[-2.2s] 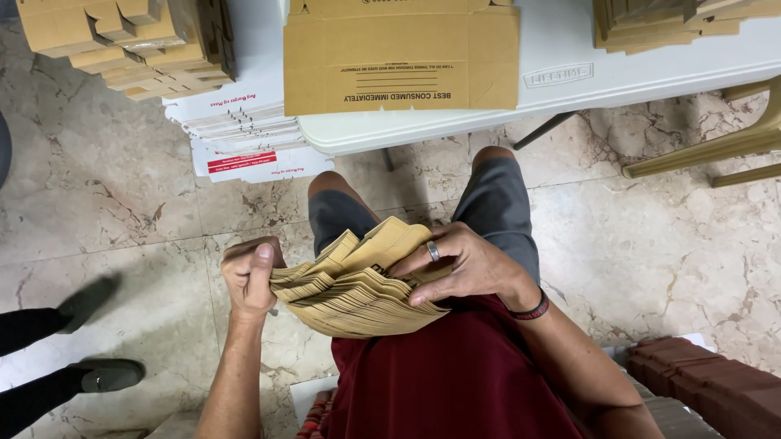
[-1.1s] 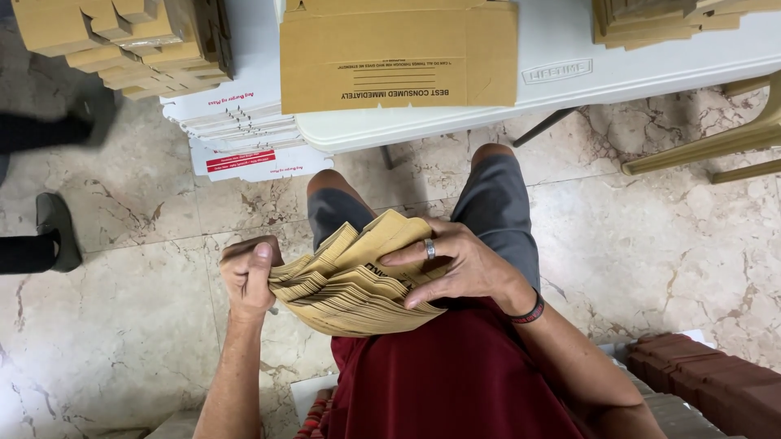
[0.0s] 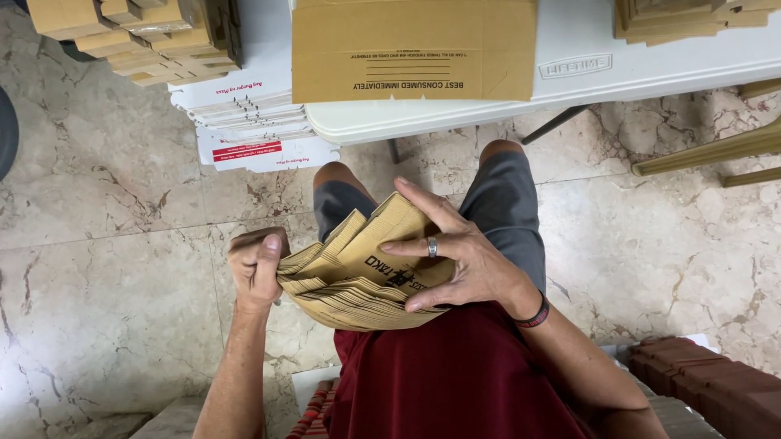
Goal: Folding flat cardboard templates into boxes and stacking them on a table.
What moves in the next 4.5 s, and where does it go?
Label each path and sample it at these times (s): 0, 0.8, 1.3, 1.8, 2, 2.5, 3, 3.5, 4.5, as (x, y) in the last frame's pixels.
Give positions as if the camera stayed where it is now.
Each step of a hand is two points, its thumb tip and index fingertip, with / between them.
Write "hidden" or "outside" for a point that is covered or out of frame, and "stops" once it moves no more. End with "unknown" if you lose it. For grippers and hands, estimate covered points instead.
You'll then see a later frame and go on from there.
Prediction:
left hand: (272, 237)/(284, 268) (278, 234)/(269, 270) stops
right hand: (405, 314)/(384, 254) (401, 317)/(374, 260) (398, 306)/(375, 261) (400, 264)/(368, 262) (391, 318)/(367, 264) (391, 310)/(369, 266) (386, 320)/(363, 268) (389, 309)/(367, 270) (383, 316)/(360, 273)

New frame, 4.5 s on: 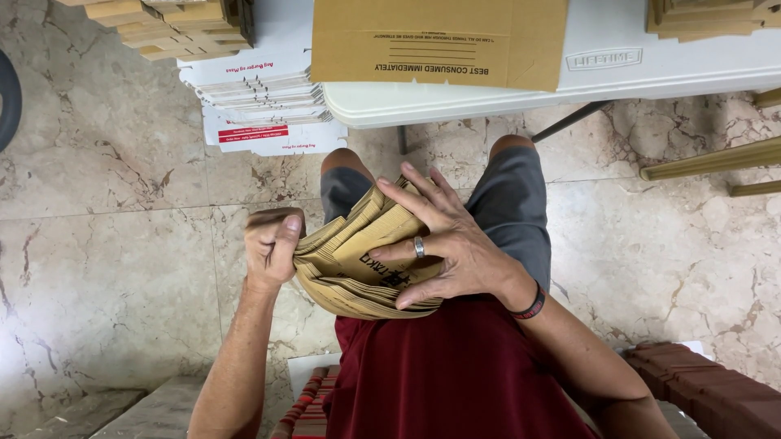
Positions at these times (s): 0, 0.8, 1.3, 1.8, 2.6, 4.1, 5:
left hand: (295, 217)/(277, 253) (299, 227)/(285, 261) (302, 241)/(291, 272) (302, 242)/(291, 273) (301, 230)/(291, 262) (305, 219)/(290, 253) (292, 203)/(295, 233)
right hand: (395, 304)/(374, 259) (400, 305)/(378, 268) (407, 315)/(382, 277) (401, 306)/(381, 284) (400, 325)/(403, 291) (397, 304)/(379, 263) (399, 272)/(375, 253)

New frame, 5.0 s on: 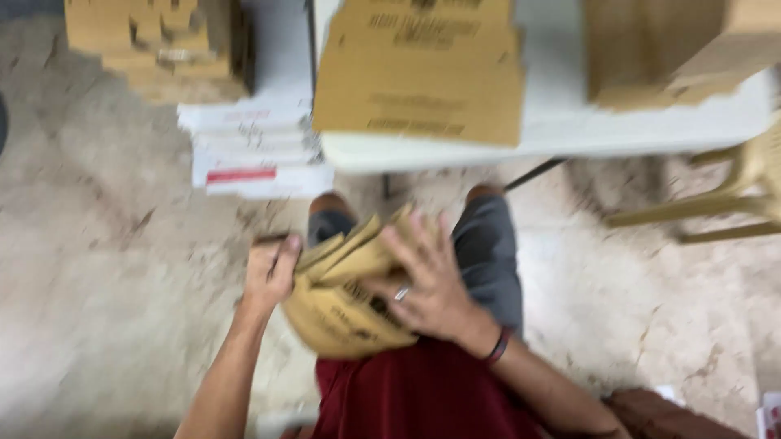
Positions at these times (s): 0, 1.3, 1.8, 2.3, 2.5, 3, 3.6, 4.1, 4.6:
bundle of brown cardboard box templates: (351, 293) (391, 239) (386, 234) (380, 228) (380, 185) (430, 71) (396, 111) (398, 186) (431, 20)
left hand: (284, 239)/(284, 268) (336, 242)/(350, 216) unknown
right hand: (383, 301)/(361, 284) (439, 280)/(439, 262) outside outside/(773, 155) (666, 189)/(553, 165) (520, 63)/(515, 78) (476, 116)/(488, 148) (494, 190)/(513, 148) (517, 67)/(548, 8)

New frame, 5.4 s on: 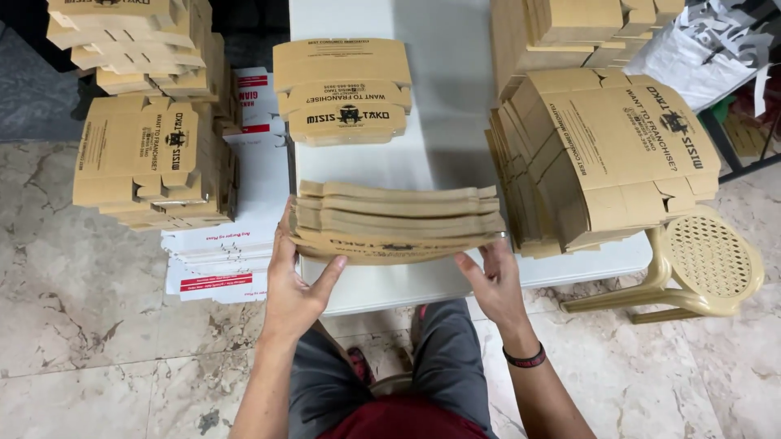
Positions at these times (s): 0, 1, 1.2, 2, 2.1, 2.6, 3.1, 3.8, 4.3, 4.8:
bundle of brown cardboard box templates: (395, 223) (392, 228) (392, 227) (353, 85) (346, 61) (342, 84) (350, 90) (355, 92) (336, 92) (336, 92)
left hand: (341, 261)/(290, 202) (343, 268)/(291, 217) (337, 270)/(290, 226) (292, 139)/(261, 90) (290, 110)/(266, 70) (290, 110)/(285, 102) (351, 10)/(330, 3) (374, 16)/(335, 44) (439, 45)/(442, 28) (601, 184)/(548, 141)
right hand: (456, 255)/(476, 212) (455, 252)/(451, 227) (463, 250)/(461, 216) (439, 106)/(439, 98) (429, 78)/(431, 71) (406, 96)/(415, 104) (338, 164)/(346, 174) (334, 153)/(338, 164) (319, 196)/(338, 198) (745, 133)/(733, 160)

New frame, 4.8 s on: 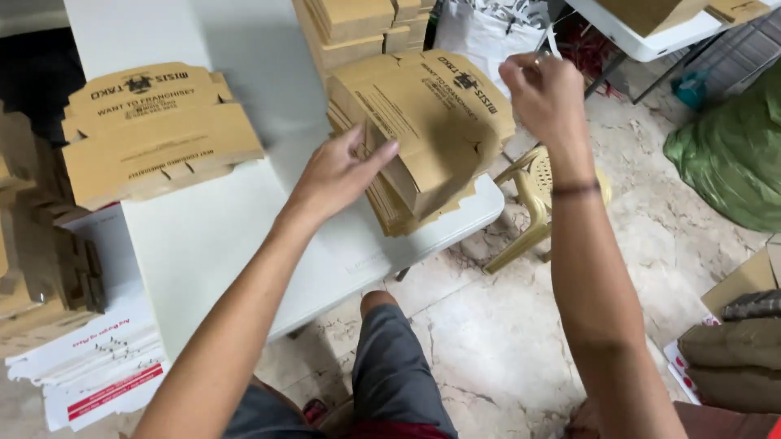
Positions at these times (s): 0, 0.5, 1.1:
batch of printed brown cardboard templates: (425, 116) (423, 113) (431, 99)
left hand: (394, 142)/(356, 121) (421, 149)/(365, 126) (419, 153)/(361, 123)
right hand: (502, 71)/(506, 96) (458, 98)/(488, 87) (458, 68)/(476, 19)

